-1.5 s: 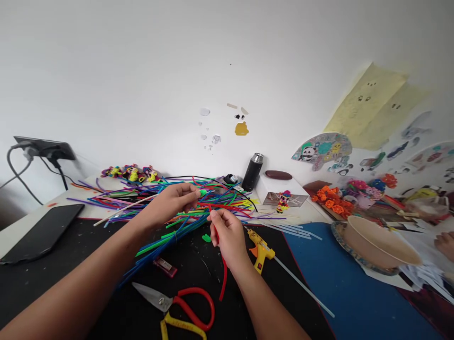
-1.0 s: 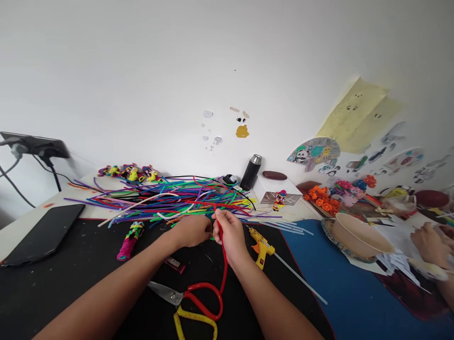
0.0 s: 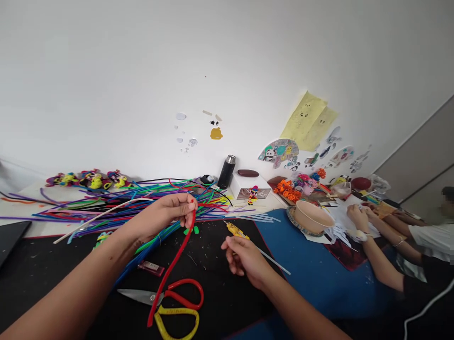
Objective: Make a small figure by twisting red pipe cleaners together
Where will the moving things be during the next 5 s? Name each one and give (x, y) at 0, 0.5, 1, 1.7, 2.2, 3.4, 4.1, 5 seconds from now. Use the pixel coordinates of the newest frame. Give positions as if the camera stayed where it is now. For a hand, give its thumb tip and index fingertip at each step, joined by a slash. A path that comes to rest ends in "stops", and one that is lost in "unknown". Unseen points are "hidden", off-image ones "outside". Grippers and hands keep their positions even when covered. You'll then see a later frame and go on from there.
red pipe cleaner: (175, 262) (215, 285) (220, 285) (226, 273) (221, 231) (229, 234) (198, 229) (201, 229)
yellow hot glue gun: (237, 232) (237, 238) (238, 235) (239, 220) (220, 190) (230, 198) (233, 198) (228, 203)
left hand: (200, 204)/(194, 213) (237, 245)/(230, 246) (241, 246)/(236, 249) (244, 234)/(235, 240) (227, 200)/(220, 206) (230, 213)/(224, 218) (209, 197)/(202, 193) (209, 198)/(198, 191)
right hand: (226, 236)/(223, 248) (244, 238)/(238, 248) (244, 239)/(237, 248) (241, 226)/(229, 238) (217, 199)/(211, 213) (229, 194)/(221, 205) (232, 196)/(219, 205) (225, 203)/(217, 220)

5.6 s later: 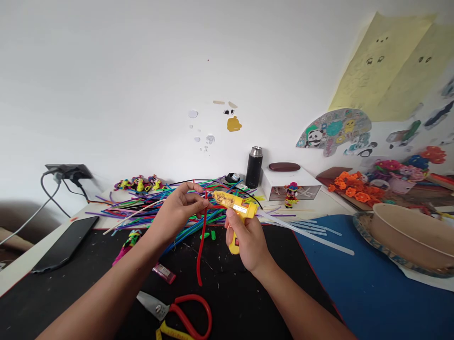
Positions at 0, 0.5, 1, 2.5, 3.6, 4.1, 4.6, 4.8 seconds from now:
right hand: (229, 207)/(227, 228) (228, 207)/(228, 229) (228, 207)/(227, 231) (225, 211)/(227, 236) (227, 209)/(230, 235) (226, 209)/(229, 236) stops

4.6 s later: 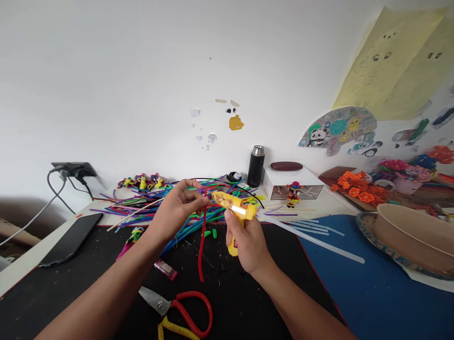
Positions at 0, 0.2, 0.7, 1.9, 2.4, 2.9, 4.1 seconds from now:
red pipe cleaner: (203, 237) (203, 237) (204, 237) (204, 237) (203, 236) (203, 236) (187, 239)
yellow hot glue gun: (236, 209) (236, 210) (235, 210) (237, 208) (234, 210) (234, 210) (260, 237)
left hand: (212, 198)/(202, 188) (211, 198)/(202, 189) (212, 199)/(202, 189) (212, 199)/(202, 190) (212, 197)/(202, 188) (209, 196)/(200, 188) (197, 191)/(191, 183)
right hand: (226, 209)/(230, 237) (225, 210)/(229, 237) (224, 210)/(229, 237) (227, 208)/(230, 236) (223, 211)/(227, 236) (223, 210)/(228, 233) (258, 223)/(247, 241)

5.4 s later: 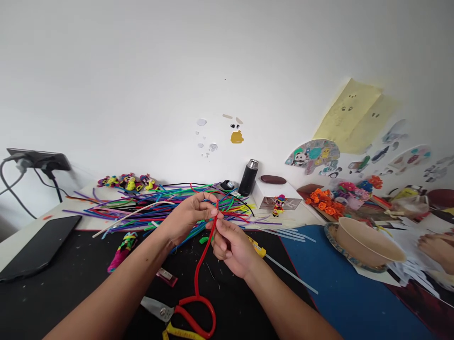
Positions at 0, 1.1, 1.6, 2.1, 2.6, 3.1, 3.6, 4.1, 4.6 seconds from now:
red pipe cleaner: (206, 250) (240, 255) (241, 258) (240, 259) (241, 262) (242, 262) (241, 263) (236, 256) (239, 259)
small green pipe cleaner piece: hidden (213, 240) (217, 209) (217, 218) stops
left hand: (221, 211)/(216, 203) (212, 240)/(217, 243) (224, 213)/(217, 213) (227, 212)/(219, 212) (226, 212)/(220, 212) (226, 209)/(220, 215) (224, 208)/(217, 215) (225, 209)/(217, 213) (227, 213)/(220, 218)
right hand: (217, 219)/(210, 229) (236, 214)/(230, 231) (232, 219)/(228, 238) (225, 222)/(225, 239) (225, 223)/(224, 241) (224, 224)/(224, 241) (222, 224)/(223, 241) (223, 221)/(222, 233) (222, 222)/(221, 233)

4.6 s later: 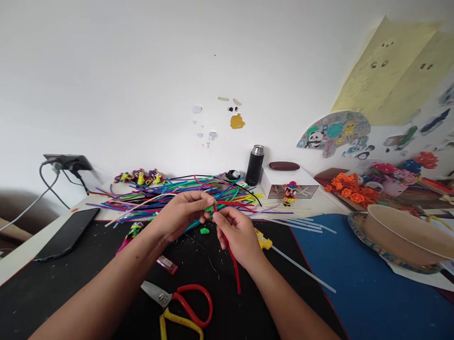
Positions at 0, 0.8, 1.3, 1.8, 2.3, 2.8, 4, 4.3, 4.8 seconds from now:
red pipe cleaner: (231, 250) (241, 270) (244, 270) (243, 270) (242, 270) (245, 272) hidden hidden (212, 218)
small green pipe cleaner piece: (210, 209) (204, 230) (206, 221) (204, 220) (203, 221) (204, 223) hidden hidden hidden
left hand: (216, 201)/(212, 207) (213, 222)/(210, 227) (214, 216)/(210, 221) (212, 214)/(209, 215) (211, 215)/(209, 217) (213, 218)/(210, 221) (215, 228)/(210, 230) (216, 225)/(212, 218) (213, 220)/(212, 210)
right hand: (213, 211)/(216, 223) (204, 225)/(213, 231) (207, 222)/(214, 231) (208, 220)/(214, 229) (207, 222)/(213, 230) (209, 223)/(218, 230) (215, 222)/(217, 229) (215, 220)/(215, 228) (215, 218)/(212, 225)

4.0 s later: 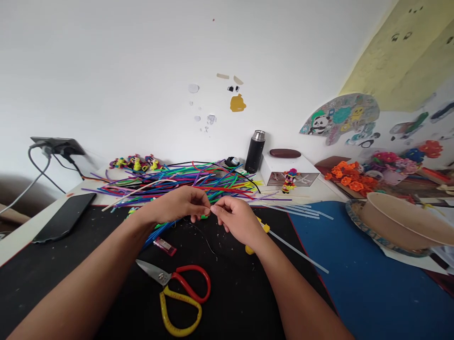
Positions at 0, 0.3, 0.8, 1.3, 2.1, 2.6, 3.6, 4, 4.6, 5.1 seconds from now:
red pipe cleaner: hidden hidden (210, 204) (210, 202) (212, 197) (211, 202) (209, 208) (212, 207) (209, 219) (203, 224)
left hand: (213, 213)/(208, 215) (214, 210)/(210, 204) (211, 206)/(210, 195) (214, 198)/(209, 189) (218, 191)/(207, 184) (212, 197)/(207, 190) (214, 205)/(209, 198) (215, 204)/(211, 196) (209, 223)/(207, 215) (210, 224)/(205, 216)
right hand: (213, 207)/(215, 215) (213, 206)/(213, 213) (213, 204)/(210, 211) (211, 206)/(209, 209) (210, 202)/(208, 211) (204, 207)/(208, 213) (206, 212)/(212, 217) (207, 211)/(213, 217) (202, 223)/(207, 228) (203, 222)/(205, 228)

